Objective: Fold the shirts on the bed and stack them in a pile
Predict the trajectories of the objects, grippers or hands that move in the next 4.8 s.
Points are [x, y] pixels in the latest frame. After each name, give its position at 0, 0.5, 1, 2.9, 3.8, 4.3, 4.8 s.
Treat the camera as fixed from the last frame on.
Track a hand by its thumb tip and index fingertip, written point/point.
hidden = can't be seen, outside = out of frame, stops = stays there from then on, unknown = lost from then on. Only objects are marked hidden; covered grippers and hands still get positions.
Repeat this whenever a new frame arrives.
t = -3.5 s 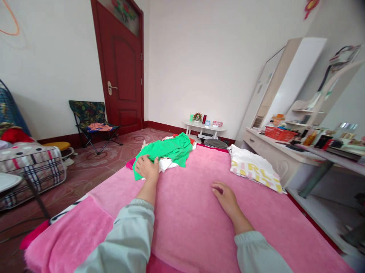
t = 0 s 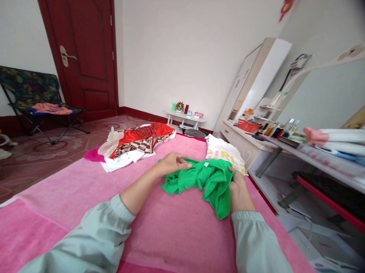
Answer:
green T-shirt: [200, 179] [201, 171] [188, 165] [199, 154] [185, 174] [190, 161] [187, 157]
left hand: [190, 166]/[190, 159] [178, 153]/[176, 154] [159, 132]/[158, 132] [160, 132]/[155, 132] [169, 172]/[170, 163] [169, 144]/[164, 137] [177, 177]/[191, 165]
right hand: [227, 168]/[225, 164] [233, 160]/[231, 156] [222, 157]/[235, 150] [250, 159]/[253, 158] [195, 175]/[195, 168] [219, 159]/[223, 155] [204, 178]/[199, 164]

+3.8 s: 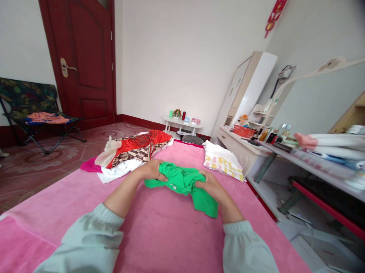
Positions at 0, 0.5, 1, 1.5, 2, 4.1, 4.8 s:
green T-shirt: [184, 182] [187, 168] [185, 165] [187, 164] [188, 173] [180, 216] [172, 205]
left hand: [167, 181]/[168, 171] [166, 152]/[162, 144] [175, 185]/[189, 173] [167, 161]/[165, 162] [152, 145]/[153, 146] [116, 230]/[129, 243] [171, 164]/[171, 151]
right hand: [193, 183]/[193, 176] [217, 166]/[220, 161] [202, 185]/[197, 171] [200, 184]/[195, 179] [226, 165]/[217, 171] [245, 253]/[231, 235] [214, 171]/[214, 164]

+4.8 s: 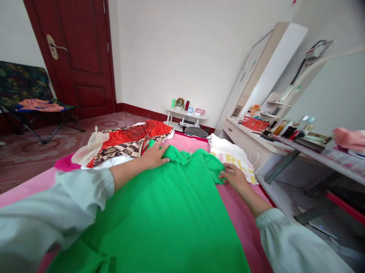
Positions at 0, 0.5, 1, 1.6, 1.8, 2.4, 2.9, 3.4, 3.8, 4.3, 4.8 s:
green T-shirt: [168, 212] [170, 204] [180, 193] [178, 223] [178, 223] [178, 223] [190, 199] [190, 192] [186, 183] [184, 183] [183, 181]
left hand: [168, 163]/[169, 147] [161, 146]/[159, 148] [165, 132]/[164, 126] [116, 204]/[121, 187] [112, 213]/[125, 195] [163, 198]/[169, 187] unknown
right hand: [220, 172]/[221, 163] [221, 162]/[223, 165] [236, 147]/[240, 142] outside/[240, 260] outside [246, 203]/[241, 201] [230, 161]/[237, 157] [209, 152]/[206, 150] [185, 145]/[189, 139] [180, 143]/[180, 142] [192, 154]/[193, 148]

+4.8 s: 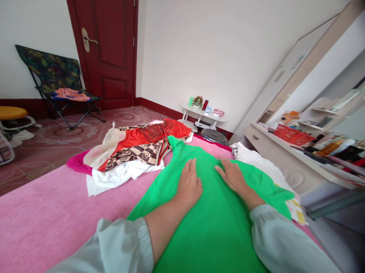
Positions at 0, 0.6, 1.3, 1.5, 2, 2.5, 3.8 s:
green T-shirt: [208, 206] [207, 224] [196, 223] [194, 218] [192, 216] [192, 218] [194, 232]
left hand: [198, 179]/[195, 160] [198, 180]/[197, 162] [172, 148]/[174, 139] [175, 145]/[170, 142] [174, 131]/[172, 129] [172, 144]/[175, 133] [193, 168]/[189, 154]
right hand: [215, 166]/[217, 158] [207, 180]/[211, 169] [205, 190]/[208, 179] [206, 190]/[208, 179] [206, 190]/[208, 179] [206, 190]/[209, 179] [222, 187]/[223, 176]

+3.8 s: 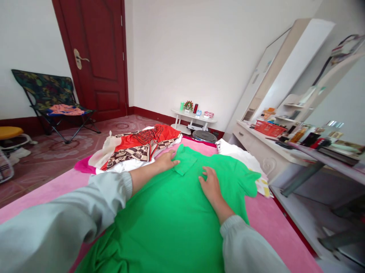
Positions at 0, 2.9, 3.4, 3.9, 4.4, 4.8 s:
green T-shirt: [180, 209] [192, 243] [196, 207] [196, 195] [194, 194] [189, 195]
left hand: [179, 162]/[176, 152] [114, 259]/[107, 261] [190, 176]/[192, 167] [191, 175]/[190, 166] [190, 174]/[190, 167] [184, 174]/[187, 173]
right hand: [204, 175]/[204, 167] outside [201, 178]/[200, 169] [208, 161]/[211, 160] [195, 155]/[196, 156] [182, 155]/[186, 156]

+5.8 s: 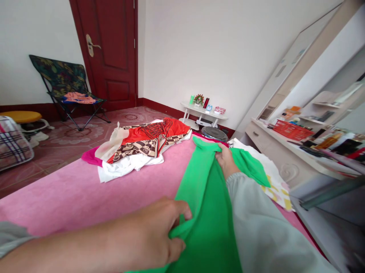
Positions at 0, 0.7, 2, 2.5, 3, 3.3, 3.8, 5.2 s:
green T-shirt: [210, 203] [212, 198] [209, 191] [210, 190] [211, 191] [218, 194] stops
left hand: [178, 246]/[187, 225] [209, 180]/[203, 167] stops
right hand: [216, 144]/[218, 144] [219, 151]/[216, 154] [209, 145]/[206, 141] [204, 144]/[206, 138] [199, 145]/[201, 140] [225, 152]/[225, 150] [223, 157]/[226, 156] [230, 158]/[228, 157]

